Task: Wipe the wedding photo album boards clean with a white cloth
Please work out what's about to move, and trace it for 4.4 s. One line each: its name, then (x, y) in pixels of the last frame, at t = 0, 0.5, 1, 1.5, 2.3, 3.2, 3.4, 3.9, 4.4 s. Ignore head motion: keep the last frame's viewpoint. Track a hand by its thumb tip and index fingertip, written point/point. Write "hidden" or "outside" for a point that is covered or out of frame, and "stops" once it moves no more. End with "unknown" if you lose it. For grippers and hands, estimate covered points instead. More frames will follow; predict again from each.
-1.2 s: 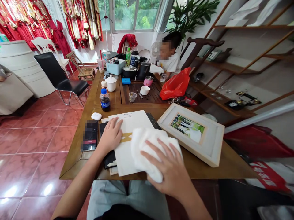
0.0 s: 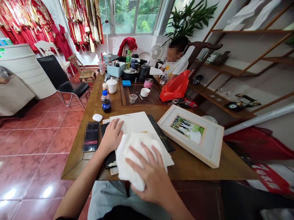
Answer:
white cloth: (139, 157) (159, 150) (142, 155) (157, 139) (144, 123) (137, 121) (146, 119) (140, 119) (151, 129)
right hand: (135, 182)/(126, 160) (153, 168)/(145, 153) (139, 177)/(130, 157) (157, 142)/(151, 134) (139, 137)/(132, 130) (132, 134)/(126, 127) (135, 126)/(132, 121) (133, 128)/(128, 122) (147, 143)/(139, 137)

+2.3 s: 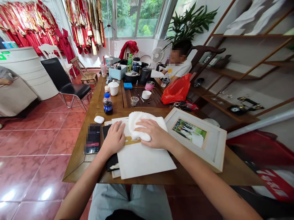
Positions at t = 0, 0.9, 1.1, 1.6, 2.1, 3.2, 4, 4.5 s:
white cloth: (146, 126) (139, 123) (148, 121) (142, 121) (152, 132) (159, 154) (149, 160) (162, 153)
right hand: (141, 140)/(134, 133) (134, 136)/(128, 129) (137, 129)/(133, 123) (135, 130)/(130, 125) (149, 146)/(141, 139) (149, 173)/(141, 159) (136, 184)/(131, 165) (160, 171)/(150, 162)

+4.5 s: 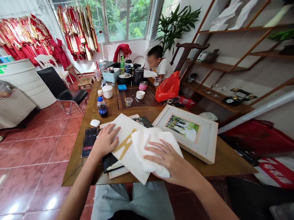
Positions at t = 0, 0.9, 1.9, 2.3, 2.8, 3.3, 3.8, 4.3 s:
white cloth: (155, 150) (150, 148) (134, 152) (147, 146) (143, 143) (139, 128) (150, 147) (132, 158)
white photo board with gold stand: (133, 146) (131, 141) (135, 141) stops
left hand: (117, 137)/(120, 128) (123, 139)/(116, 129) (118, 133)/(118, 125) stops
right hand: (154, 167)/(144, 160) (140, 168)/(132, 156) (122, 178)/(114, 162) (139, 163)/(132, 155) (137, 157)/(128, 151) (131, 141)/(124, 135) (145, 163)/(135, 157) (118, 185)/(111, 169)

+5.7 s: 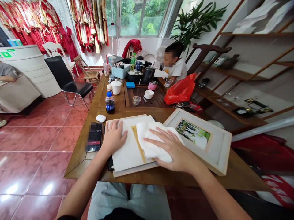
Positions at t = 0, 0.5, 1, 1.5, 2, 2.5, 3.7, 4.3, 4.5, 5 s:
white cloth: (159, 140) (153, 128) (155, 135) (153, 132) (146, 133) (155, 144) (157, 141) (163, 139) (170, 151) (186, 131)
right hand: (156, 156)/(144, 140) (147, 142)/(139, 128) (151, 151)/(141, 136) (146, 138)/(140, 128) (146, 151)/(135, 140) (154, 162)/(143, 149) (149, 152)/(141, 142) (149, 150)/(145, 137) (162, 168)/(150, 150) (185, 145)/(174, 133)

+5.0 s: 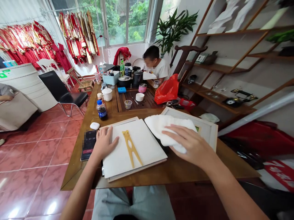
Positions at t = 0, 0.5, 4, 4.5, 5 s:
white cloth: (170, 130) (158, 119) (135, 139) (135, 143) (134, 145)
white photo board with gold stand: (131, 146) (130, 148) (186, 130) (182, 133) (182, 133)
left hand: (117, 138)/(114, 128) (117, 140)/(113, 129) (135, 139)/(135, 127) (119, 128)/(121, 127) (118, 130)/(118, 128)
right hand: (171, 143)/(160, 133) (159, 129)/(152, 121) (204, 129)/(210, 135) (197, 129)/(206, 136) (177, 124)/(177, 112)

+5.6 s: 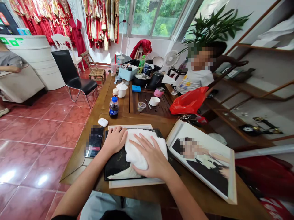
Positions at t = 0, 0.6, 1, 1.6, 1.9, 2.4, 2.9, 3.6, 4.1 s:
white cloth: (145, 147) (157, 148) (158, 148) (161, 159) (152, 140) (152, 156) (148, 149) (136, 168) (144, 168)
right hand: (135, 165)/(129, 141) (147, 160)/(141, 141) (147, 156)/(141, 139) (150, 168)/(142, 147) (143, 149)/(137, 133) (146, 173)/(133, 150) (141, 167)/(130, 146) (135, 199)/(116, 171) (147, 195)/(125, 170)

